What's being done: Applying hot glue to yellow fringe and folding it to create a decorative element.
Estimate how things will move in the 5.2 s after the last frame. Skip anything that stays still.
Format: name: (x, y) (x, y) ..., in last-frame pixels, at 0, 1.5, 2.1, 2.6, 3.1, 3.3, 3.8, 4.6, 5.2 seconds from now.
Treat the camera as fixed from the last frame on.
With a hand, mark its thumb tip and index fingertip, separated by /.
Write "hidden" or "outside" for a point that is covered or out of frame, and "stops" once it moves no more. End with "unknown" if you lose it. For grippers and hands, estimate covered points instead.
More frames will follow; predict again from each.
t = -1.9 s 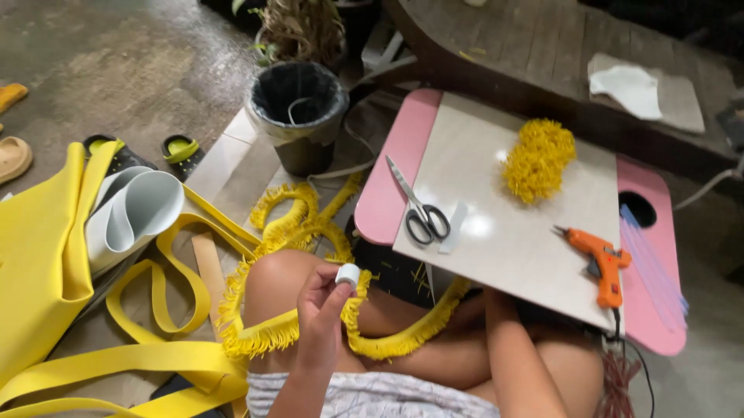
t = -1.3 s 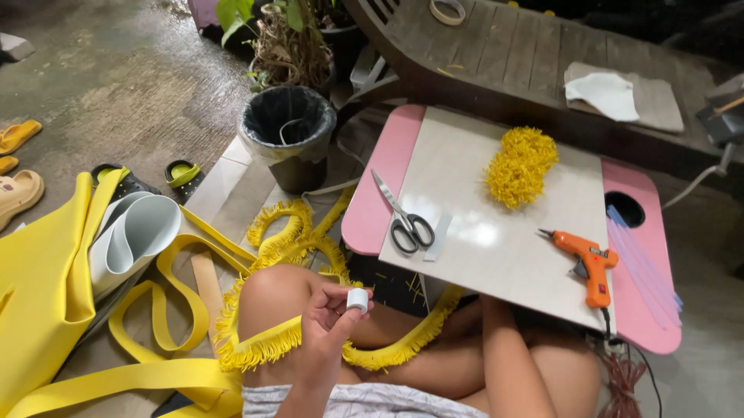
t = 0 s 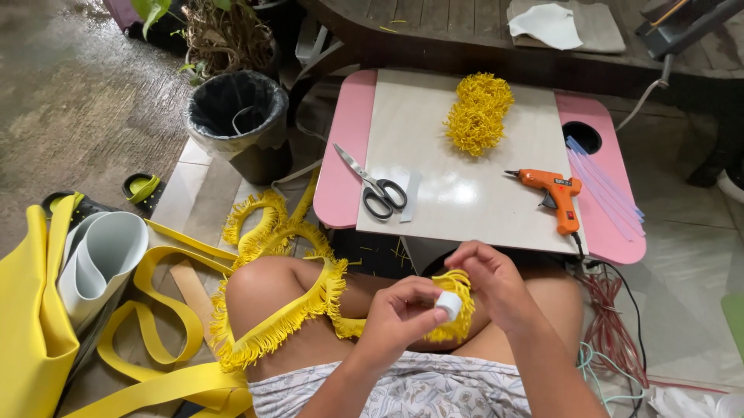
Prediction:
small white foam roll: (448, 305) (430, 301) (433, 306) (432, 303) (430, 286) (426, 284) (429, 281) hidden hidden
yellow fringe strip: (453, 308) (462, 316) (465, 320) (463, 313) (470, 284) (468, 286) (465, 282) (451, 279) (438, 281)
left hand: (442, 316)/(443, 300) (426, 318)/(433, 287) (428, 323)/(435, 294) (433, 322)/(438, 273) (429, 289)/(434, 272) (426, 287)/(432, 271) (425, 281)/(428, 270) (427, 279)/(425, 272) (421, 280)/(419, 277)
right hand: (466, 264)/(455, 264) (468, 328)/(462, 310) (470, 326)/(455, 308) (472, 325)/(453, 301) (468, 295)/(459, 284) (467, 300)/(458, 280) (461, 290)/(451, 283) (457, 288)/(440, 275) (434, 293)/(434, 265)

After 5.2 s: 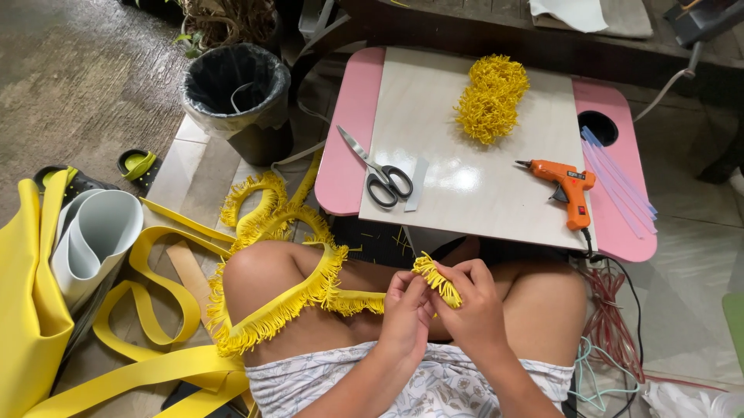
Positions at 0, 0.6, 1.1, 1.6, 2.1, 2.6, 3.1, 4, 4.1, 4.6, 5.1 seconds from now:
small white foam roll: hidden (453, 273) (455, 284) hidden hidden hidden (445, 287) (443, 276) (443, 275) (442, 270) hidden
yellow fringe strip: (439, 282) (471, 268) (467, 276) (459, 275) (447, 281) (455, 276) (461, 275) (455, 270) (456, 268) (457, 262) (448, 264)
left hand: (421, 280)/(418, 277) (436, 283)/(437, 276) (446, 294)/(432, 274) (437, 285)/(437, 266) (444, 293)/(433, 276) (435, 271)/(431, 272) (442, 279)/(434, 272) (440, 276)/(444, 259) (438, 273)/(444, 262) (439, 265)/(441, 260) (432, 261)/(434, 256)
right hand: (434, 295)/(436, 266) (459, 285)/(453, 268) (460, 291)/(449, 292) (455, 287)/(447, 264) (461, 290)/(436, 262) (457, 283)/(447, 267) (460, 280)/(453, 264) (467, 273)/(452, 263) (466, 271)/(450, 261) (469, 269)/(457, 260) (446, 282)/(443, 257)

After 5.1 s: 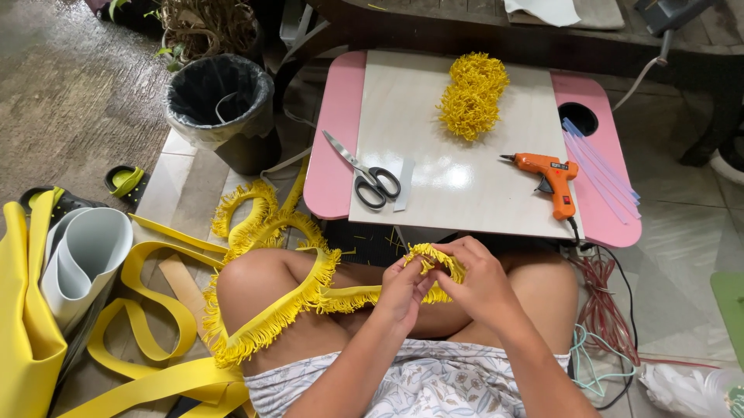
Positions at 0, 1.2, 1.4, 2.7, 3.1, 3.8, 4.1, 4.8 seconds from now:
small white foam roll: hidden hidden hidden hidden hidden hidden (389, 325) (404, 303)
yellow fringe strip: (439, 259) (451, 274) (453, 269) (430, 245) (428, 269) (515, 232) (483, 247) (428, 221)
orange hot glue gun: (551, 172) (551, 172) (551, 172) (557, 176) (567, 201) (635, 206) (646, 174) (688, 246)
left hand: (424, 257)/(426, 253) (438, 275)/(446, 257) (438, 270)/(440, 249) (393, 266)/(408, 250) (401, 261)/(413, 245) (415, 276)/(426, 263) (372, 326)/(394, 300) (392, 315)/(396, 286)
right hand: (438, 277)/(434, 252) (458, 282)/(443, 263) (458, 279)/(445, 258) (551, 200)/(573, 197) (565, 239)/(552, 212) (616, 238)/(603, 220) (629, 202)/(612, 190) (692, 276)/(688, 217)

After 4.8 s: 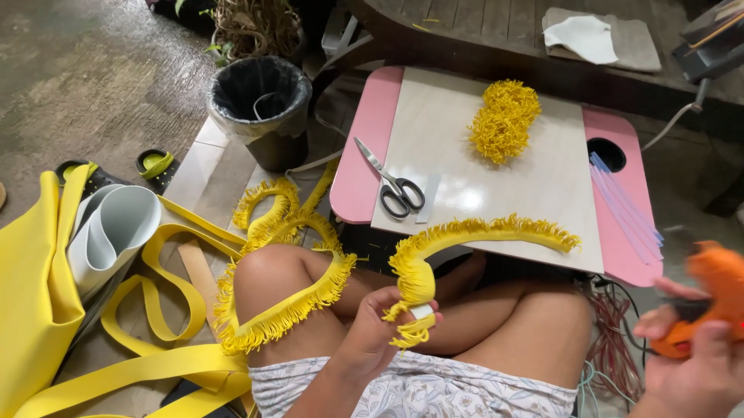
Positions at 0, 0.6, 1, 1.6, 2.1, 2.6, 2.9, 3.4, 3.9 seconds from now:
small white foam roll: (421, 311) (437, 318) (436, 326) (439, 321) (434, 312) (422, 291) (421, 290) (418, 285) (420, 280)
yellow fringe strip: (453, 235) (448, 235) (445, 236) (448, 233) (442, 232) (437, 232) stops
orange hot glue gun: (715, 290) (542, 330) (534, 328) (536, 328) (530, 321) (526, 321) (519, 322) (520, 324) (513, 320)
left hand: (409, 321)/(414, 294) (428, 334)/(431, 305) (430, 337)/(433, 310) (431, 334)/(434, 307) (426, 325)/(431, 301) (413, 308)/(417, 278) (412, 302)/(416, 279) (408, 301)/(410, 273) (409, 294)/(414, 269)
right hand: (716, 321)/(716, 262) (544, 359)/(540, 329) (537, 355)/(536, 325) (536, 356)/(534, 330) (533, 349)/(530, 326) (517, 344)/(523, 309) (511, 342)/(518, 308) (513, 344)/(525, 299) (507, 338)/(515, 296)

